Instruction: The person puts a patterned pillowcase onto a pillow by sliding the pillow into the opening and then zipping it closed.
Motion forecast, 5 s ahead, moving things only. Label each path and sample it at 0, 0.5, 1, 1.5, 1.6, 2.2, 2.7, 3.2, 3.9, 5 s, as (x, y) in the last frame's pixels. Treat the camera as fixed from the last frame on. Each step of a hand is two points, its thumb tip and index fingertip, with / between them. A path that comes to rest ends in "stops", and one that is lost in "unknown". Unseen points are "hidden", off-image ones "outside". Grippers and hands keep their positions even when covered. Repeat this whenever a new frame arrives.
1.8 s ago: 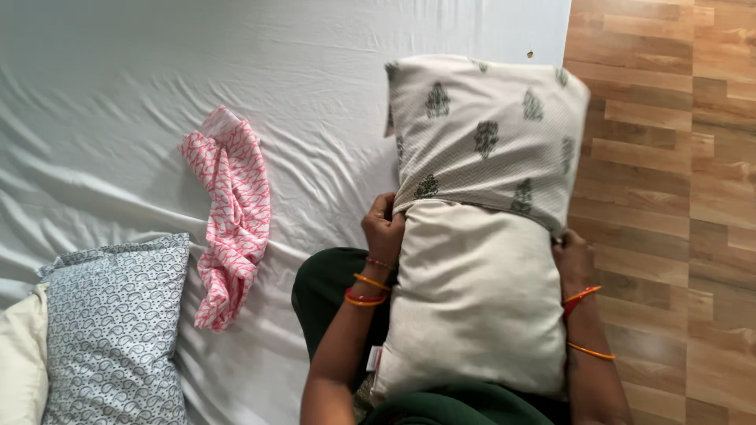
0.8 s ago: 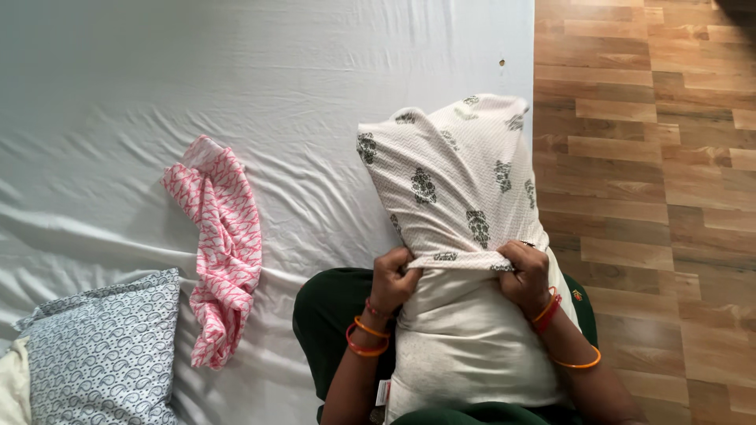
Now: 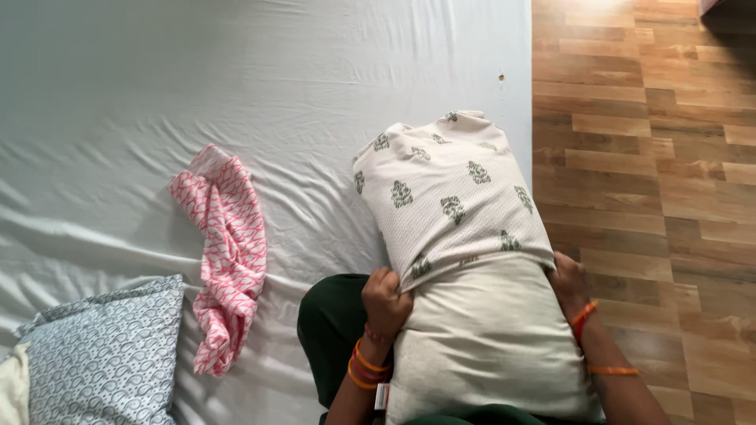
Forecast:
white pillowcase with green motifs: (449, 195) (471, 169) (425, 156) (423, 137) (426, 127) (418, 150) (425, 146) (427, 140) (424, 151) (446, 186)
cream pillow with red label: (484, 331) (463, 328) (453, 289) (435, 268) (426, 240) (406, 289) (361, 273) (348, 248) (419, 281) (486, 342)
left hand: (401, 283)/(393, 289) (372, 262)/(366, 253) (440, 293)/(423, 262) (464, 318)/(449, 275) (404, 272)/(389, 242) (423, 258)/(401, 221) (456, 285)/(433, 217) (452, 230)/(446, 230) (359, 252)/(345, 249) (430, 261)/(429, 243)
right hand: (539, 258)/(544, 256) (575, 237)/(569, 241) (514, 222)/(516, 215) (516, 219)/(507, 227) (517, 211)/(508, 225) (497, 225)/(477, 235) (480, 211)/(471, 234) (465, 235)/(462, 258) (502, 245)/(507, 224) (467, 274)/(472, 270)

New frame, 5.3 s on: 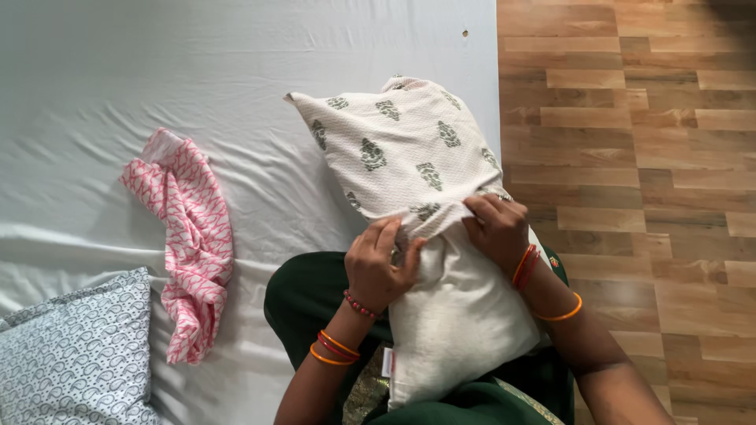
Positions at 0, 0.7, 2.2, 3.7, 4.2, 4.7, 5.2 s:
white pillowcase with green motifs: (402, 156) (383, 163) (418, 177) (416, 168) (421, 179) (418, 177) (411, 169)
cream pillow with red label: (458, 307) (444, 299) (434, 318) (443, 310) (435, 329) (428, 323) (432, 313)
left hand: (418, 239)/(397, 219) (340, 253)/(338, 240) (341, 279)/(341, 267) (375, 254)/(376, 232) (372, 278)/(376, 272) (381, 263)/(383, 254) (342, 256)/(341, 247)
right hand: (466, 208)/(468, 202) (484, 197)/(475, 174) (527, 265)/(527, 253) (503, 235)/(496, 242) (453, 289)/(473, 242) (472, 257)/(467, 234) (508, 237)/(512, 228)

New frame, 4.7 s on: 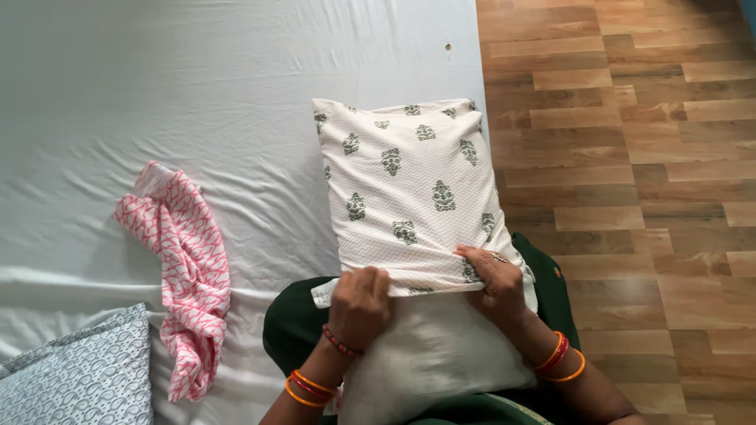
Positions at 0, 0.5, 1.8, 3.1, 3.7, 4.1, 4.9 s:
white pillowcase with green motifs: (410, 195) (403, 185) (403, 222) (410, 222) (434, 270) (395, 170) (400, 173)
cream pillow with red label: (431, 342) (434, 329) (447, 361) (443, 349) (496, 384) (428, 310) (405, 312)
small white tag: (323, 294) hidden hidden (332, 328) hidden hidden hidden
left hand: (379, 284)/(381, 275) (339, 278)/(338, 269) (349, 358)/(349, 333) (335, 241)/(331, 256) (335, 296)/(332, 310) (341, 241)/(321, 223) (343, 219)/(340, 195)
right hand: (470, 272)/(463, 249) (504, 245)/(506, 236) (516, 288)/(507, 261) (488, 195)/(476, 213) (538, 251)/(539, 263) (484, 202)/(481, 185) (435, 258)/(445, 261)

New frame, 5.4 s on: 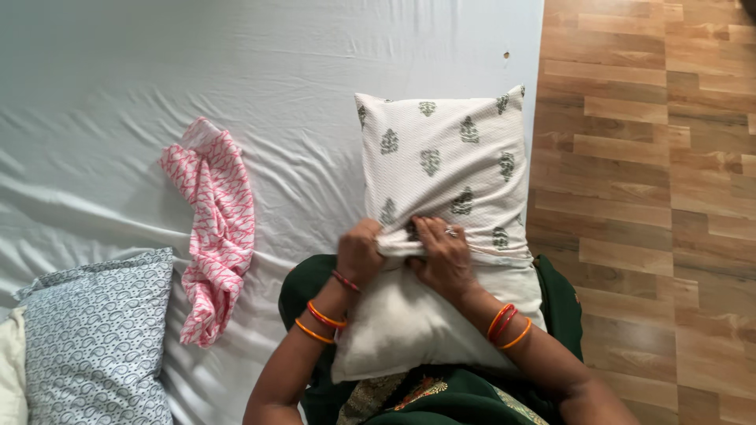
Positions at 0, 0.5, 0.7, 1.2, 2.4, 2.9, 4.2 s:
white pillowcase with green motifs: (446, 168) (435, 167) (434, 163) (434, 140) (437, 130) (439, 145) (454, 137)
cream pillow with red label: (419, 316) (428, 304) (463, 297) (440, 266) (394, 221) (422, 261) (459, 255)
small white tag: hidden hidden (347, 261) hidden hidden (344, 231) (394, 202)
left hand: (392, 237)/(383, 234) (363, 249)/(355, 234) (419, 312)/(422, 299) (430, 287)/(425, 253) (512, 225)/(513, 197) (421, 309)/(413, 291) (492, 273)/(470, 215)
right hand: (410, 261)/(417, 217) (460, 233)/(450, 214) (529, 218)/(543, 204) (529, 210)/(517, 205) (519, 235)/(522, 231) (540, 271)/(554, 253) (464, 228)/(456, 225)

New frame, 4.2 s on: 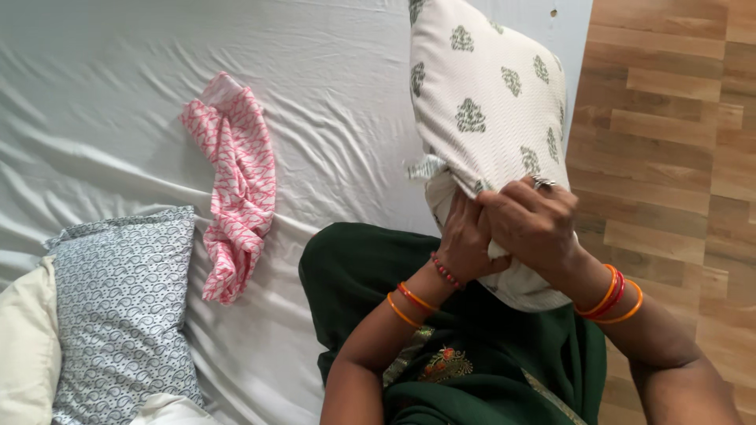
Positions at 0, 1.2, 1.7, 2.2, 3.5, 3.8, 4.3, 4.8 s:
white pillowcase with green motifs: (490, 104) (515, 84) (505, 83) (497, 90) (488, 127) (475, 133) (482, 131) (493, 129)
cream pillow with red label: (484, 230) (527, 190) (514, 184) (500, 190) (460, 224) (409, 237) (435, 246) (431, 246)
small white tag: (422, 169) (443, 137) (433, 132) (421, 153) (373, 190) (351, 163) (408, 143) (663, 328)
left hand: (517, 251)/(500, 189) (472, 164)/(491, 135) (460, 206)/(455, 202) (440, 215)/(441, 208) (380, 192)/(391, 181) (357, 163)/(362, 160) (412, 147)/(425, 140) (516, 209)/(532, 165)
right hand: (493, 201)/(485, 197) (540, 195)/(570, 146) (532, 187)/(564, 133) (517, 192)/(540, 141) (411, 245)/(399, 204) (411, 273)/(412, 211) (504, 237)/(519, 209) (527, 216)/(526, 206)

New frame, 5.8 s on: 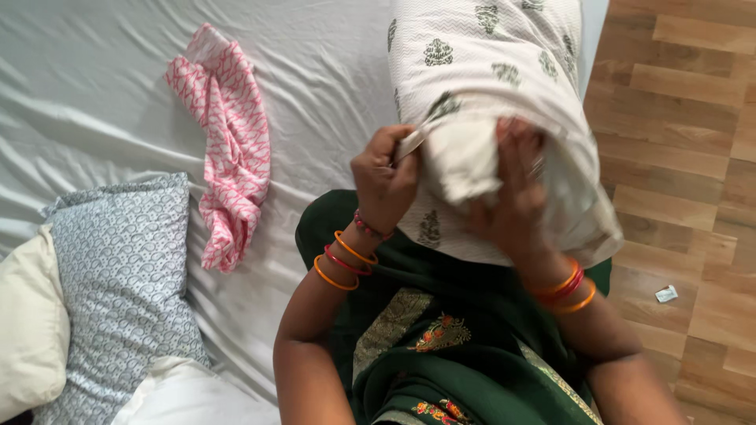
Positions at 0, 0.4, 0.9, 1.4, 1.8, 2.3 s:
white pillowcase with green motifs: (490, 73) (490, 44) (479, 88) (469, 114) (453, 127) (455, 122)
cream pillow with red label: (472, 159) (463, 120) (440, 185) (441, 181) (430, 181) (447, 135)
left hand: (411, 142)/(413, 127) (444, 197)/(442, 169) (407, 253)/(404, 249) (400, 238)/(393, 236) (322, 197)/(300, 193) (327, 203)/(321, 201)
right hand: (470, 186)/(504, 132) (475, 131)/(481, 77) (457, 197)/(435, 174) (417, 259)/(398, 219) (471, 278)/(487, 272) (491, 223)/(505, 227)

